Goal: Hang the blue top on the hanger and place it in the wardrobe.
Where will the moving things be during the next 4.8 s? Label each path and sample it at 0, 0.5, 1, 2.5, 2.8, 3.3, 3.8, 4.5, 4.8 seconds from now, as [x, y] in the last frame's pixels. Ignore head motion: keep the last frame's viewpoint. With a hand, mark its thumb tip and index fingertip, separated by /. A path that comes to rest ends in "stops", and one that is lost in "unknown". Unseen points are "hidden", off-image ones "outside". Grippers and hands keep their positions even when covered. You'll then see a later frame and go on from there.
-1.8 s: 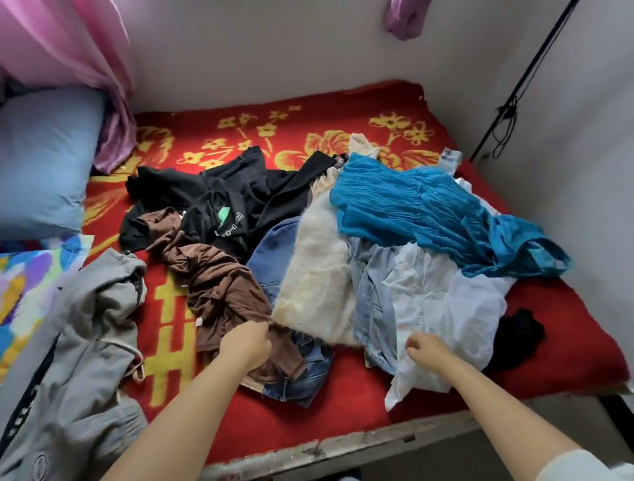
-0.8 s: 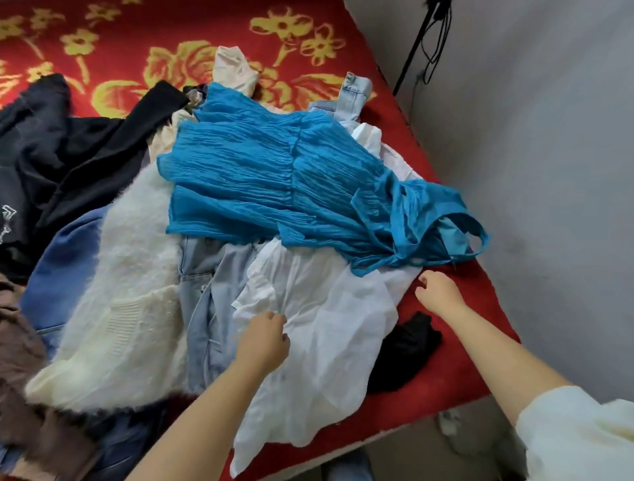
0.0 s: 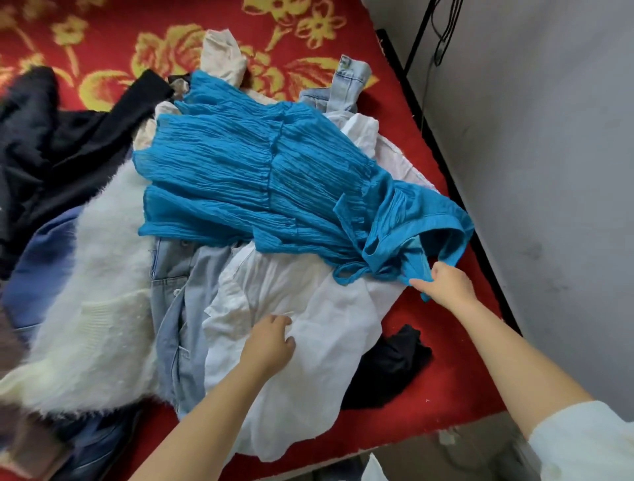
blue sleeveless top: [292, 178] [291, 196] [290, 250] hidden hidden hidden hidden hidden hidden
left hand: [291, 329]/[289, 310] [306, 284]/[290, 266] [204, 247]/[225, 225] unknown
right hand: [413, 279]/[436, 284] [453, 281]/[430, 266] [481, 345]/[493, 444] unknown

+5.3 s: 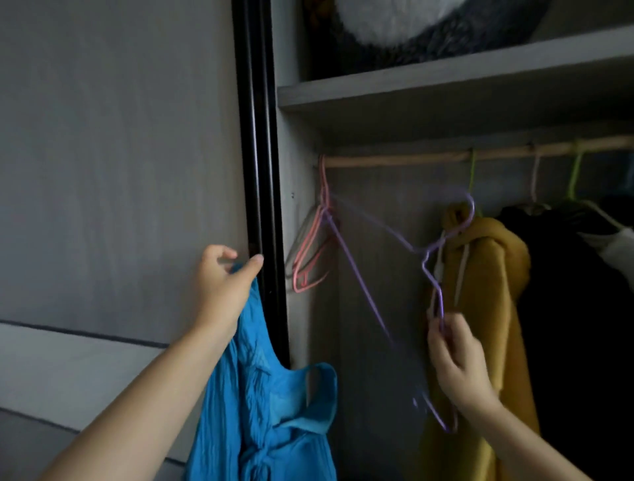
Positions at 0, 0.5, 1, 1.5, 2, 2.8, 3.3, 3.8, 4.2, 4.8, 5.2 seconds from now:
blue sleeveless top: [258, 422] outside hidden hidden hidden hidden hidden hidden hidden hidden hidden
purple wire hanger: [411, 288] outside hidden hidden hidden hidden hidden hidden hidden hidden hidden
left hand: [259, 254]/[237, 255] [313, 414]/[311, 360] unknown
right hand: [426, 322]/[426, 327] outside unknown

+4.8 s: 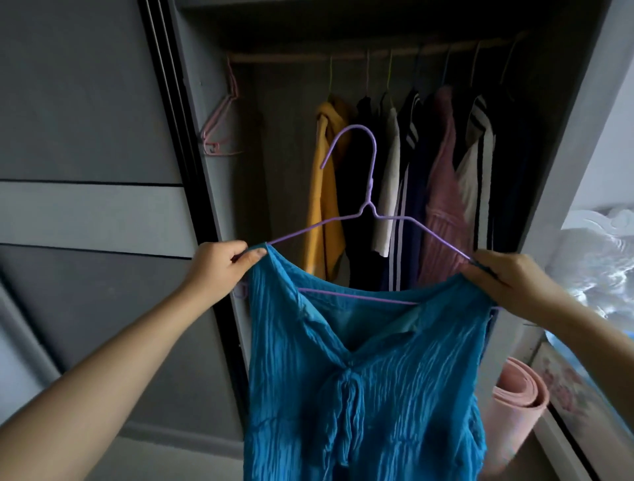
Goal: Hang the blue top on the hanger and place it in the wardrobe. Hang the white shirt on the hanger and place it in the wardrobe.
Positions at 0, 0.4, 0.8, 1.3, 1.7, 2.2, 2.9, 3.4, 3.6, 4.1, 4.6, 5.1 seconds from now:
blue sleeveless top: [362, 402] [343, 387] [317, 318] [267, 218] [272, 192] [291, 200] [292, 205] stops
purple wire hanger: [365, 243] [343, 238] [302, 179] [266, 98] [285, 84] [288, 103] hidden hidden hidden hidden hidden hidden
left hand: [261, 250]/[239, 273] [234, 251]/[239, 250] [218, 194]/[215, 180] [190, 131]/[187, 127] [193, 124]/[190, 130] [193, 125]/[191, 129] [343, 188]/[348, 187] outside outside unknown
right hand: [455, 270]/[486, 282] [421, 253]/[444, 270] [370, 191]/[370, 196] [294, 105]/[293, 109] [301, 90]/[297, 92] [295, 112]/[294, 117] [410, 193]/[414, 200] outside unknown

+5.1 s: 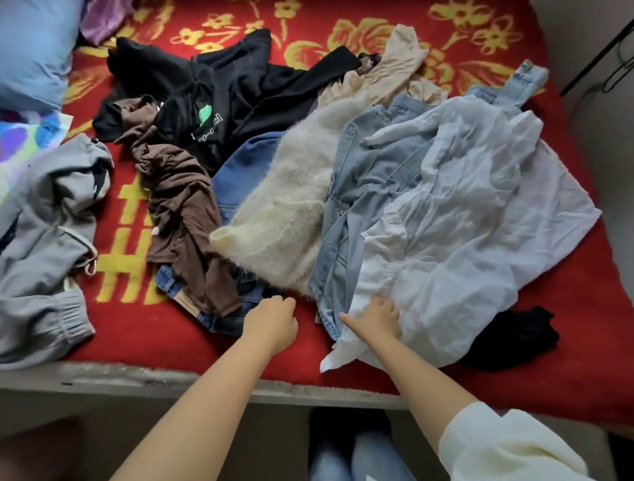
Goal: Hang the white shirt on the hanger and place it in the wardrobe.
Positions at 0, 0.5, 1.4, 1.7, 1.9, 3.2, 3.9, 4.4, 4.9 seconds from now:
white shirt: [466, 223] [469, 222] [575, 270] [481, 255] [398, 250] hidden hidden hidden hidden
left hand: [292, 310]/[289, 302] [303, 305]/[302, 298] [532, 209]/[569, 214] [482, 325]/[438, 246] [207, 311]/[194, 307] unknown
right hand: [340, 312]/[376, 300] [418, 313]/[418, 320] outside outside [587, 123]/[558, 103] unknown

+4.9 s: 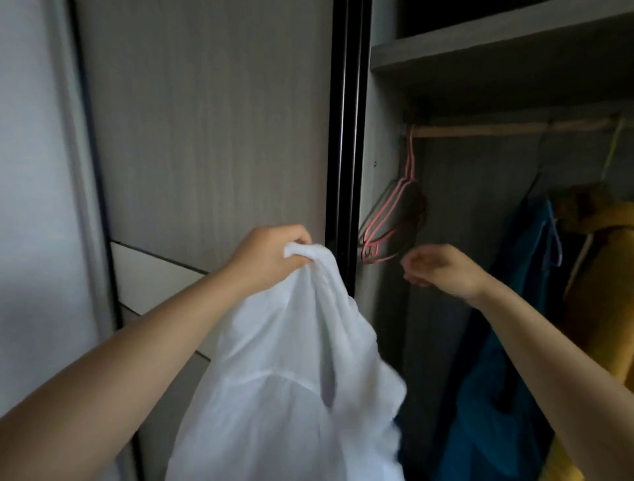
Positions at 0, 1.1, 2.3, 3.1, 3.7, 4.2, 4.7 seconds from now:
white shirt: [297, 387] [285, 372] outside hidden hidden hidden hidden
pink hanger: [396, 216] [437, 243] hidden hidden hidden hidden hidden
left hand: [309, 251]/[312, 250] [324, 268]/[346, 223] outside unknown
right hand: [405, 267]/[402, 271] [421, 249]/[418, 268] unknown

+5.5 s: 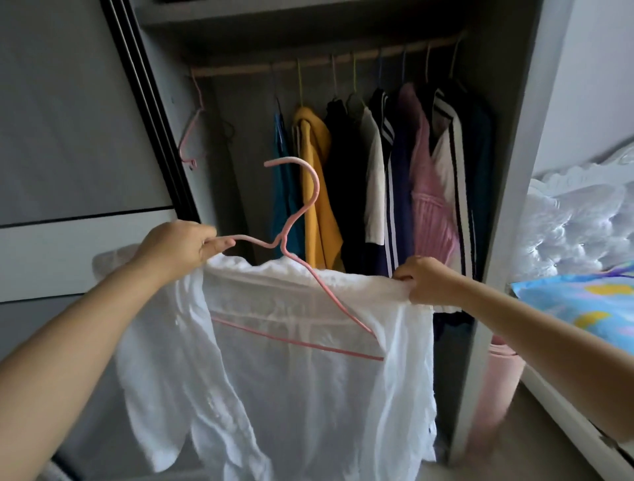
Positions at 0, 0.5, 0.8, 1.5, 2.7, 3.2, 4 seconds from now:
white shirt: [292, 372] [287, 378] [281, 376] [306, 343] [356, 342] [342, 335] [308, 247]
pink hanger: [282, 288] [277, 277] [274, 281] [296, 234] [329, 226] [330, 243] [294, 148]
left hand: [241, 243]/[198, 255] [235, 232]/[193, 248] [235, 234]/[193, 251] [257, 210]/[221, 238] [275, 193]/[264, 189] [276, 209]/[273, 222] [220, 171]/[205, 157]
right hand: [411, 284]/[390, 279] [409, 272]/[393, 268] [419, 243]/[399, 240] [372, 279]/[359, 275] [388, 207]/[417, 221] [381, 214]/[385, 229] [357, 158]/[367, 169]

